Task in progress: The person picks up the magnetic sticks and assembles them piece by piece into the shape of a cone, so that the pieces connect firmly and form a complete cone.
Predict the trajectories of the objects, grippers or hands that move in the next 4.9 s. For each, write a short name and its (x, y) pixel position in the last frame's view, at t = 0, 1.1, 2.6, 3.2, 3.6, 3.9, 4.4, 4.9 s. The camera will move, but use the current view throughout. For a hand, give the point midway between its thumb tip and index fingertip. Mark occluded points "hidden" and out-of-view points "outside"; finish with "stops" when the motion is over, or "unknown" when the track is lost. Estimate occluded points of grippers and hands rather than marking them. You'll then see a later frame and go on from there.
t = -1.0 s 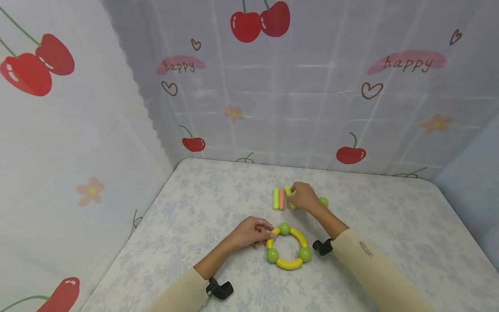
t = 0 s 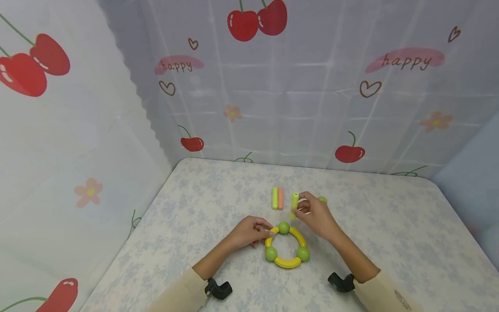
yellow magnetic ring with three green balls: (286, 246) (286, 246) (285, 246) (280, 244) (279, 244) stops
lime green magnetic stick: (295, 206) (287, 215) (298, 221) (301, 230) (299, 241) (296, 248) stops
right hand: (295, 206) (288, 222) (305, 232) (307, 237) (306, 246) (303, 251) (300, 225) (285, 194)

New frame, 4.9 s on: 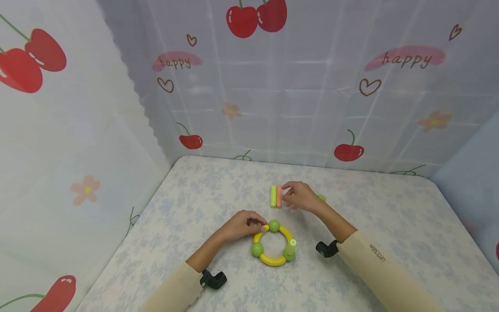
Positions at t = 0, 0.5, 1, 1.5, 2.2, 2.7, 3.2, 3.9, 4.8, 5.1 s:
pink magnetic stick: (278, 197) (278, 197) (280, 196) (288, 200) (285, 204) (278, 209) (277, 212) (276, 215) (279, 215) (285, 216)
left hand: (268, 228) (268, 227) (268, 227) (268, 228) (269, 227) (269, 227) (269, 227) (268, 227) (266, 238) (264, 233)
right hand: (284, 193) (282, 197) (288, 205) (291, 206) (287, 209) (280, 213) (278, 216) (278, 220) (282, 225) (289, 228)

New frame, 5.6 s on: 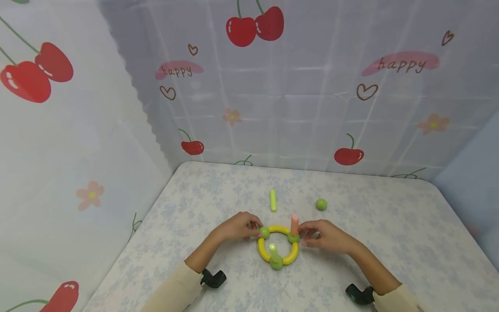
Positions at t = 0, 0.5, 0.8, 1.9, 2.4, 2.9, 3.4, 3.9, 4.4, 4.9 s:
lime green magnetic stick: (274, 252) (263, 250) (256, 242) stops
pink magnetic stick: (295, 226) (298, 238) (293, 244) stops
lime green magnetic stick: (273, 200) (273, 200) (273, 200) (273, 200) (272, 199) (272, 202) (274, 199) (278, 201) (279, 210) (277, 216)
right hand: (300, 238) (303, 252) (301, 259) (283, 202) (276, 204) (279, 209) (277, 204) (280, 208) (282, 218) (279, 223)

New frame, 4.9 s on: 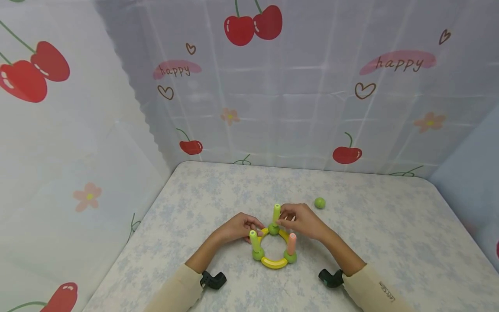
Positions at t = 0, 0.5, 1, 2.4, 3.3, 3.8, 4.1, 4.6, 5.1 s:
green magnetic ball: (320, 203) (320, 203) hidden (312, 206) (290, 201) (281, 204) stops
left hand: (265, 232) (266, 232) (266, 232) (265, 232) (265, 232) (266, 231) (265, 231) (258, 232) (258, 249)
right hand: (278, 222) (278, 222) (293, 207) (314, 205) (292, 202) (285, 204) stops

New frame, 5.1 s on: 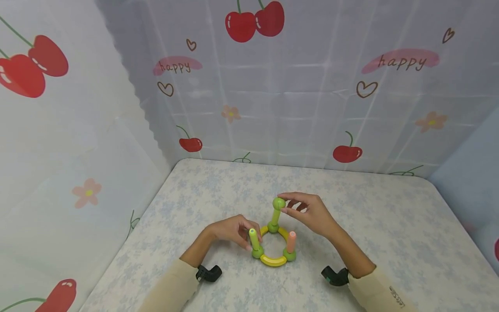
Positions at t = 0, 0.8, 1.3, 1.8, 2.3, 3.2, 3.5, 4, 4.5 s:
lime green magnetic stick: (254, 240) (262, 236) (263, 236) (264, 236) (264, 235) (263, 236) (265, 239) (266, 240) (267, 242)
lime green magnetic stick: (276, 216) (273, 221) (272, 225) (272, 226) (272, 227) hidden hidden hidden hidden
green magnetic ball: (278, 204) (274, 211) (271, 216) (269, 221) (269, 221) (269, 222) (271, 223) (273, 225) (275, 227)
left hand: (258, 247) (266, 243) (266, 243) (266, 243) (266, 241) (265, 243) (265, 243) stops
right hand: (282, 205) (280, 211) (274, 217) (272, 222) (287, 216) (285, 243) stops

